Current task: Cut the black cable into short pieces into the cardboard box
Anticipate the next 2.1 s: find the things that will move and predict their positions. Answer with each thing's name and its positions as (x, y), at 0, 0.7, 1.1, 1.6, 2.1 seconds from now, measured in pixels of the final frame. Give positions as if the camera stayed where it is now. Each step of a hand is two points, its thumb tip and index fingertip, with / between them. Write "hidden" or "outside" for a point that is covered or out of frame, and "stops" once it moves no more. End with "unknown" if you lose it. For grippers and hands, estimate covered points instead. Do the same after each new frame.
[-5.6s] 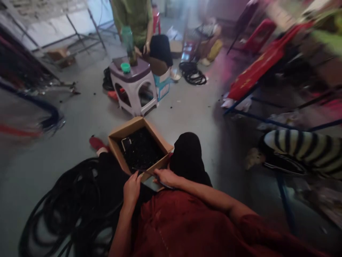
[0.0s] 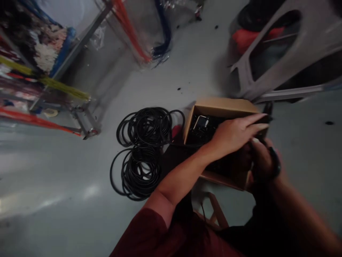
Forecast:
large black-handled scissors: (267, 139) (275, 146) (263, 141) (297, 136) (273, 146)
long black cable: (262, 120) (258, 111) (239, 109) (257, 132) (263, 153)
left hand: (267, 126)/(268, 116) (256, 118)/(257, 111) (241, 117)/(244, 105) (257, 140)/(260, 115) (264, 166)/(263, 139)
right hand: (249, 140)/(247, 146) (266, 146)/(263, 137) (252, 145)/(257, 135) (282, 139)/(278, 133) (269, 153)/(267, 143)

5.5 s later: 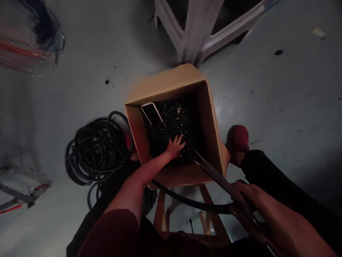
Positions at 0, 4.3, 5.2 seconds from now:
large black-handled scissors: (238, 198) (257, 185) (225, 177)
long black cable: (200, 206) (238, 182) (169, 146)
right hand: (242, 214)/(224, 189) (236, 193)/(233, 164) (203, 196)/(202, 164)

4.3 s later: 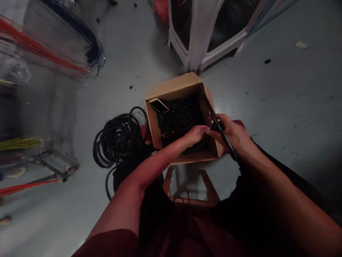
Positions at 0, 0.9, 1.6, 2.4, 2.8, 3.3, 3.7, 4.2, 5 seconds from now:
large black-handled scissors: (219, 127) (200, 118) (200, 132) (199, 131) (200, 132) (198, 134) (198, 134) (201, 138) (200, 138)
long black cable: (211, 128) (174, 103) (176, 110) (182, 115) (183, 115) (181, 118) (183, 118) (188, 121) (184, 120)
right hand: (208, 131)/(209, 120) (188, 124)/(191, 118) (189, 139)/(190, 128) (188, 138)/(191, 125) (193, 135)/(194, 130) (195, 139)/(196, 136) (197, 140)/(197, 137) (200, 141)/(199, 139) (200, 143)/(199, 140)

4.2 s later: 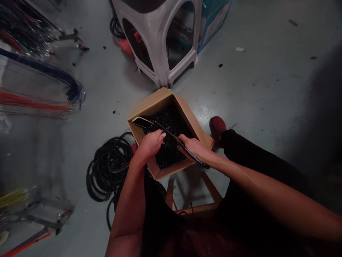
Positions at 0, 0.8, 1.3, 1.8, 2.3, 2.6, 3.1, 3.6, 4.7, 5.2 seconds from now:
large black-handled scissors: (180, 143) (180, 144) (185, 128) (187, 118) (196, 112) (193, 115) (176, 133) (176, 136) stops
long black cable: (163, 132) (161, 132) (164, 127) (176, 127) (179, 127) (176, 126) (150, 117) (154, 118) (158, 124) (160, 126)
left hand: (164, 134)/(164, 142) (161, 135)/(161, 138) (167, 132)/(167, 122) (177, 136)/(175, 119) (179, 135)/(179, 127) (173, 131)/(174, 127) (149, 122)/(150, 115) (153, 124)/(156, 117) (158, 128)/(161, 122) (159, 130)/(163, 124)
right hand: (180, 147)/(179, 145) (180, 148)/(180, 146) (178, 133)/(179, 132) (179, 130)/(180, 122) (184, 123)/(187, 113) (181, 123)/(186, 115) (170, 140)/(169, 136) (169, 142)/(170, 136) (170, 142)/(173, 138) (171, 142)/(173, 139)

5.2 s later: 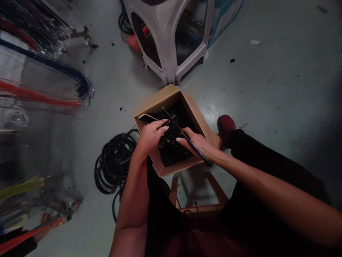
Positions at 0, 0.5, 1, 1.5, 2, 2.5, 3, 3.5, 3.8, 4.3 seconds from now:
large black-handled scissors: (185, 136) (185, 136) (184, 138) (189, 126) (196, 117) (199, 114) (184, 131) (183, 133) stops
long black cable: (167, 123) (166, 123) (164, 124) (169, 125) (183, 130) (184, 128) (161, 115) (163, 118) (165, 120) (166, 121)
left hand: (166, 127)/(170, 121) (167, 125)/(168, 121) (167, 126)/(169, 128) (170, 128)/(174, 124) (185, 138)/(186, 125) (181, 132)/(184, 130) (160, 120)/(161, 114) (162, 122)/(164, 116) (164, 123)/(166, 119) (166, 125)/(169, 121)
right hand: (178, 140)/(180, 137) (182, 141)/(181, 138) (182, 142)/(183, 141) (181, 133)/(184, 132) (187, 125)/(190, 119) (188, 122)/(191, 116) (177, 138)/(179, 133) (176, 141)/(177, 135) stops

